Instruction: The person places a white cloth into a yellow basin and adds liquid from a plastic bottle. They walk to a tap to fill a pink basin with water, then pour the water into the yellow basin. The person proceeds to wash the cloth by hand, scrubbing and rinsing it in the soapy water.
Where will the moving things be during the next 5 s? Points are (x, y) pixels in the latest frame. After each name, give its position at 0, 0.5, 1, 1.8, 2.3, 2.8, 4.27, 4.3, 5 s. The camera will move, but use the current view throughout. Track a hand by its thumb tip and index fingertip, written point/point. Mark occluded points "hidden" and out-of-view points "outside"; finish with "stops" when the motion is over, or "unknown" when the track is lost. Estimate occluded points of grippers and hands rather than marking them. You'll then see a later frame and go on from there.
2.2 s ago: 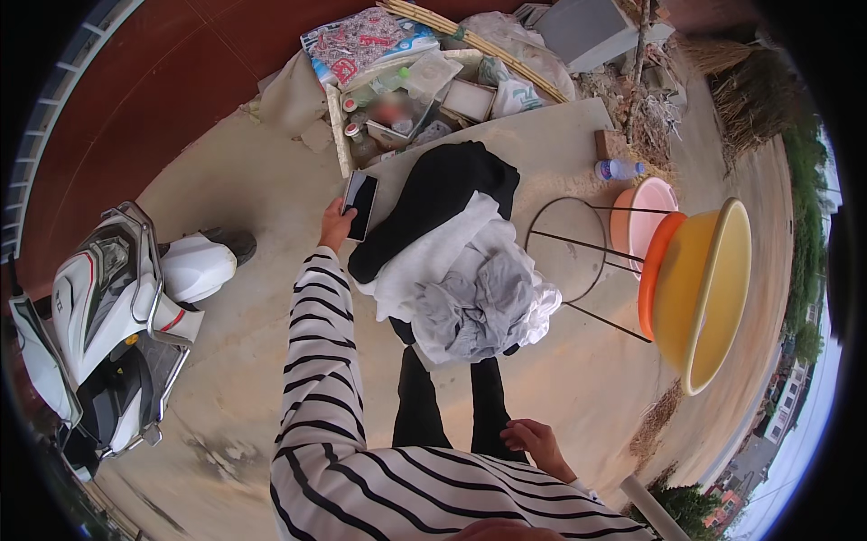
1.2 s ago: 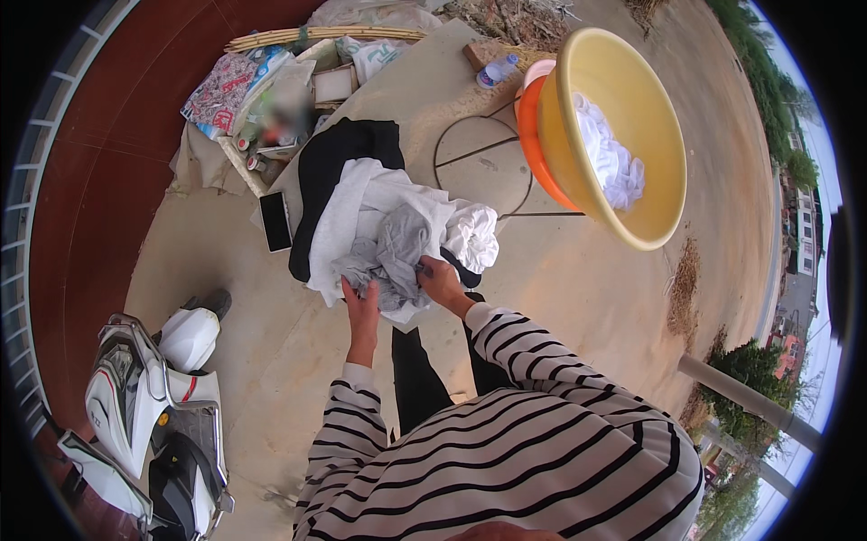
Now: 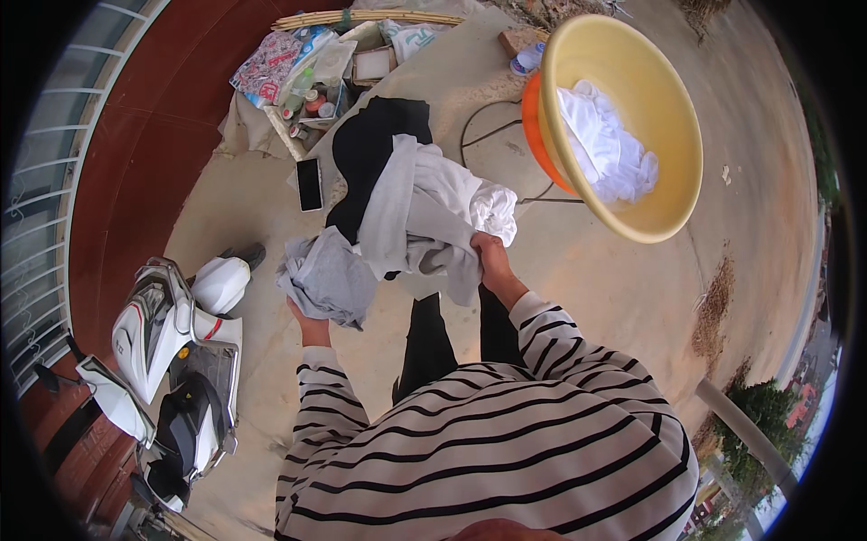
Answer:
small blue-grey garment: (327, 277) (297, 252) (279, 319) (274, 304) (421, 356) hidden hidden hidden hidden
off-white sweatshirt: (423, 216) (405, 222) (473, 201) (500, 453) (478, 282) (374, 219) (348, 221) stops
clear plastic bottle: (528, 58) (528, 58) (528, 58) (528, 58) hidden hidden (525, 58) (524, 57) (782, 100)
left hand: (288, 278)/(299, 261) (288, 258)/(277, 249) (294, 305)/(284, 294) (383, 221)/(375, 218) (440, 297)/(438, 295) (337, 254)/(329, 254) (531, 215)/(501, 210) (528, 213)/(498, 207) (711, 121)/(700, 60)
right hand: (474, 241)/(471, 248) (449, 188)/(434, 195) unknown

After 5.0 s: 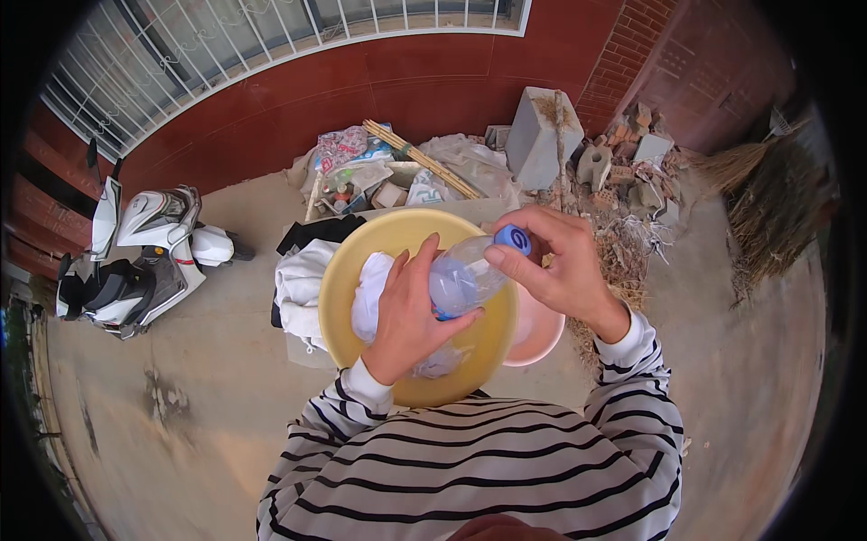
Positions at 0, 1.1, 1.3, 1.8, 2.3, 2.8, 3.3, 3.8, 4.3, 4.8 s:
clear plastic bottle: (467, 275) (463, 367) (456, 370) (424, 367) (414, 355) (396, 318) (389, 323) (393, 311) (388, 316) (384, 315)
blue bottle cap: (512, 241) hidden hidden (466, 340) (473, 320) (520, 318) (527, 334) (522, 334) (518, 333) (512, 332)
left hand: (472, 320)/(436, 244) (439, 401)/(435, 360) (438, 416)/(443, 366) (411, 418)/(436, 366) (409, 401)/(423, 351) (391, 360)/(387, 312) (388, 360)/(385, 315) (389, 352)/(384, 308) (386, 353)/(382, 308) (382, 352)/(379, 307)
right hand: (496, 253)/(506, 234) (496, 348)/(497, 356) (487, 357)/(491, 361) (472, 376)/(464, 359) (485, 355)/(479, 332) (524, 347)/(529, 324) (534, 356)/(540, 337) (526, 357)/(532, 337) (523, 352)/(528, 333) (518, 350)/(522, 331)

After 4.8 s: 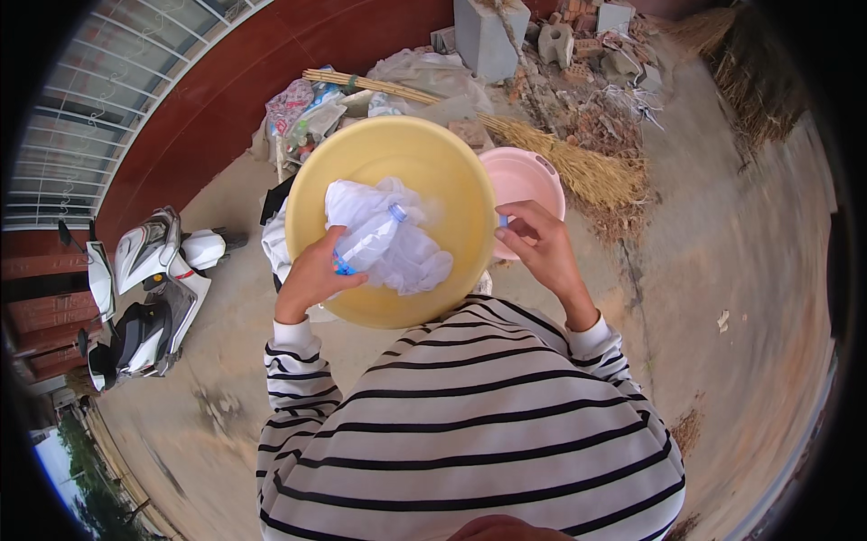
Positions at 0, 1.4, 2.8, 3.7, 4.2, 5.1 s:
clear plastic bottle: (367, 242) (425, 262) (472, 175) (444, 168) (442, 169) hidden
blue bottle cap: (503, 220) (458, 234) (514, 142) (453, 160) (439, 165) hidden
pink plastic basin: (516, 197) (516, 197) (516, 197) (516, 197) (507, 190) (544, 299)
left hand: (363, 278)/(348, 233) (428, 294)/(425, 238) (462, 200)/(446, 146) (315, 291)/(293, 282) (324, 303)/(297, 302) (333, 436)/(325, 427)
right hand: (502, 233)/(500, 211) (468, 239)/(452, 219) (514, 144)/(509, 119) (439, 158)/(444, 149) (557, 189)/(575, 182) (585, 309)/(587, 310)

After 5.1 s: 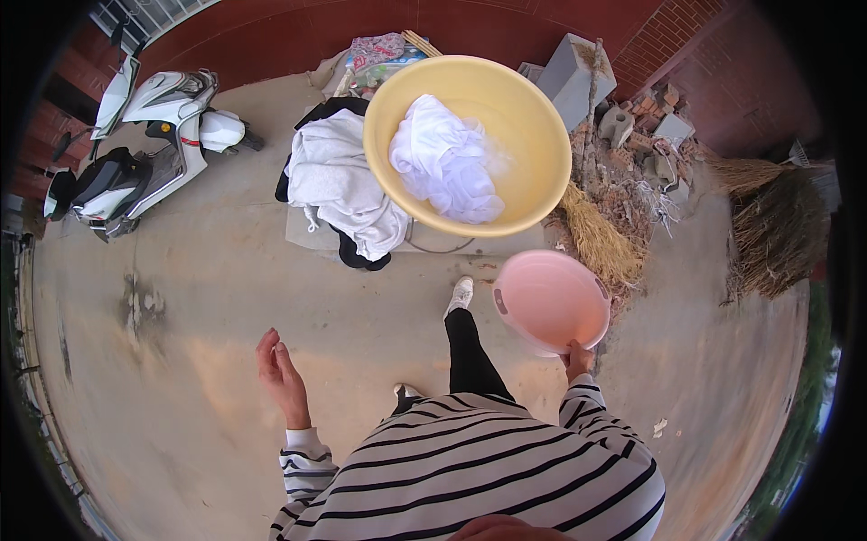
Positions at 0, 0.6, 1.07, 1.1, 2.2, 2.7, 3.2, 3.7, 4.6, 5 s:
pink plastic basin: (551, 303) (182, 385) (106, 392) (104, 393) (41, 296) (34, 262) (34, 238) (33, 213) (40, 190) (41, 183)
left hand: (279, 345)/(273, 331) (233, 406)/(244, 398) (151, 422)/(156, 419) (148, 422)/(153, 420) (58, 308)/(63, 305) (47, 275)/(51, 274) (42, 251)/(46, 250) (42, 224)/(45, 223) (44, 199)/(46, 199) (45, 191)/(47, 191)
right hand: (569, 341)/(570, 343) (276, 345)/(281, 340) (139, 356)/(146, 352) (136, 357)/(142, 354) (60, 286)/(64, 286) (49, 244)/(54, 243) (47, 230)/(50, 230) (44, 206)/(47, 206) (49, 176)/(50, 177) (49, 167)/(50, 168)

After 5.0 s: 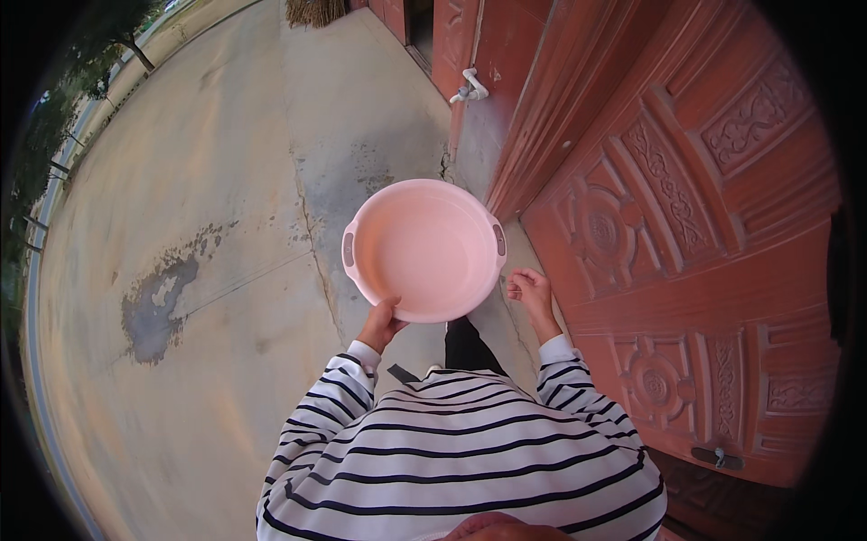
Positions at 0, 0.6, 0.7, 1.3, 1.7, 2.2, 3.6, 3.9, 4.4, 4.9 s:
pink plastic basin: (424, 250) (420, 156) (420, 150) (431, 136) (430, 136) (430, 134) (427, 136) stops
left hand: (397, 295)/(402, 293) (401, 184)/(402, 191) (402, 178)/(404, 186) (407, 161)/(410, 167) (408, 160)/(410, 168) (408, 158)/(410, 166) (406, 160)/(407, 167) stops
right hand: (515, 273)/(510, 271) (461, 104)/(475, 107) (461, 104)/(474, 108) (466, 112)/(468, 107) stops

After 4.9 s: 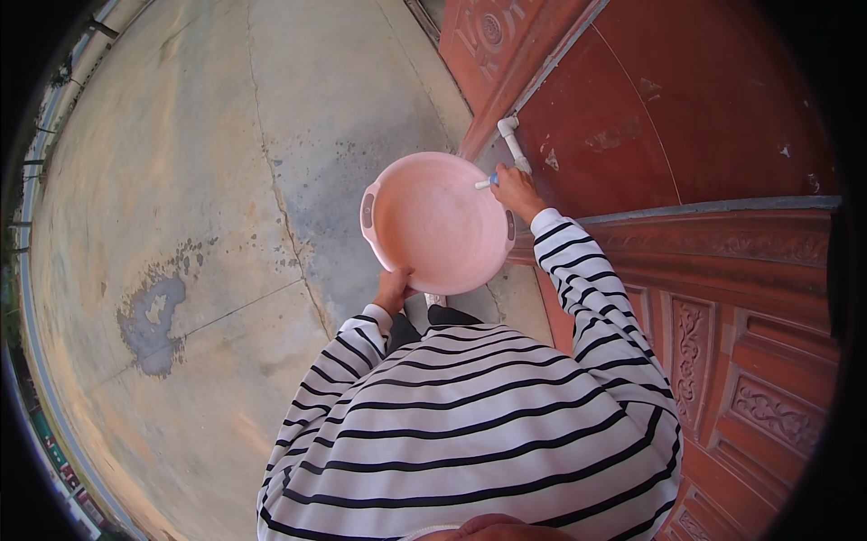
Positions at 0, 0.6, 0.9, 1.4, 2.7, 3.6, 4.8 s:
pink plastic basin: (438, 223) (439, 225) (440, 226) (440, 225) (427, 258) (454, 466) outside
left hand: (411, 267)/(412, 266) (413, 270)/(415, 269) (413, 270)/(415, 270) (413, 270)/(415, 270) (383, 288)/(387, 283) (414, 457)/(420, 446) outside
right hand: (494, 182)/(502, 175) (495, 185)/(502, 177) (494, 185)/(502, 177) (496, 186)/(503, 179) (498, 277)/(522, 274) (455, 508)/(461, 504) outside

